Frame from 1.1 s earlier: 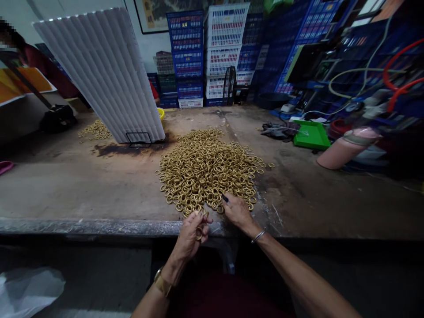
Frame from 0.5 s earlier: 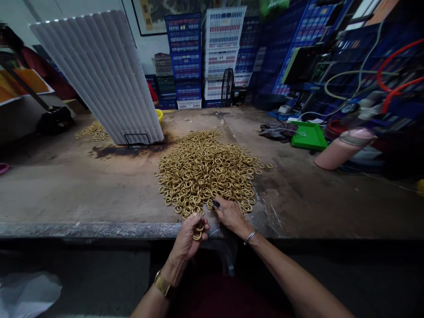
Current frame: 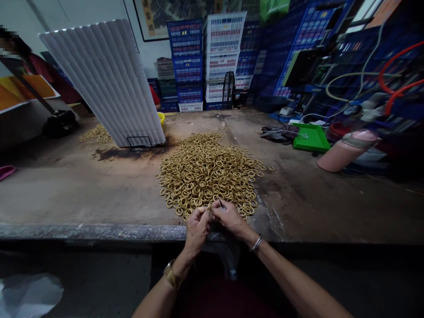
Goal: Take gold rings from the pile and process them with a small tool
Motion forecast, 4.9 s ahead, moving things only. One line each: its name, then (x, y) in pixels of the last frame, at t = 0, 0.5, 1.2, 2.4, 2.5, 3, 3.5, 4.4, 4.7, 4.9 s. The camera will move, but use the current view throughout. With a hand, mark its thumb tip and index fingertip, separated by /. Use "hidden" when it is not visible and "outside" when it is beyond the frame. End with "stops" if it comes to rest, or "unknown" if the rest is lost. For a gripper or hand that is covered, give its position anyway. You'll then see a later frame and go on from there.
small dark hand tool: (220, 203) (221, 206) (215, 219) (220, 207) (219, 208) (222, 213) (225, 210) (228, 209) (219, 217) (216, 219)
small bunch of gold rings: (204, 225) (206, 226) (205, 228) (201, 232) (202, 234) (206, 227) (209, 228) (209, 233) (209, 229) (209, 229)
left hand: (210, 210)/(212, 215) (209, 211)/(211, 218) (209, 214)/(207, 223) (207, 216)/(205, 220) (208, 216)/(205, 222) (211, 213)/(210, 209) (215, 214)/(215, 217) (215, 215)/(217, 220) (213, 212)/(214, 219) (213, 214)/(213, 222)
right hand: (212, 208)/(213, 210) (211, 206)/(213, 213) (216, 221)/(212, 222) (223, 213)/(220, 209) (222, 213)/(221, 210) (219, 214)/(217, 216) (216, 210)/(219, 217) (219, 209)/(217, 214) (218, 219)/(216, 221) (219, 222)/(214, 222)

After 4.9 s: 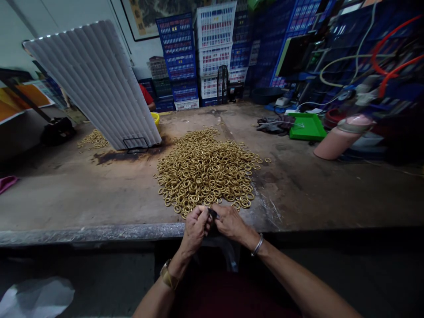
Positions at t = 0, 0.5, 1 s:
small dark hand tool: (213, 214) (221, 206) (218, 204)
small bunch of gold rings: (205, 224) (196, 227) (196, 225)
left hand: (208, 209)/(209, 217) (199, 208)/(200, 214) (199, 209)/(200, 212)
right hand: (216, 216)/(212, 217) (218, 208)/(220, 207) (216, 208)/(216, 205)

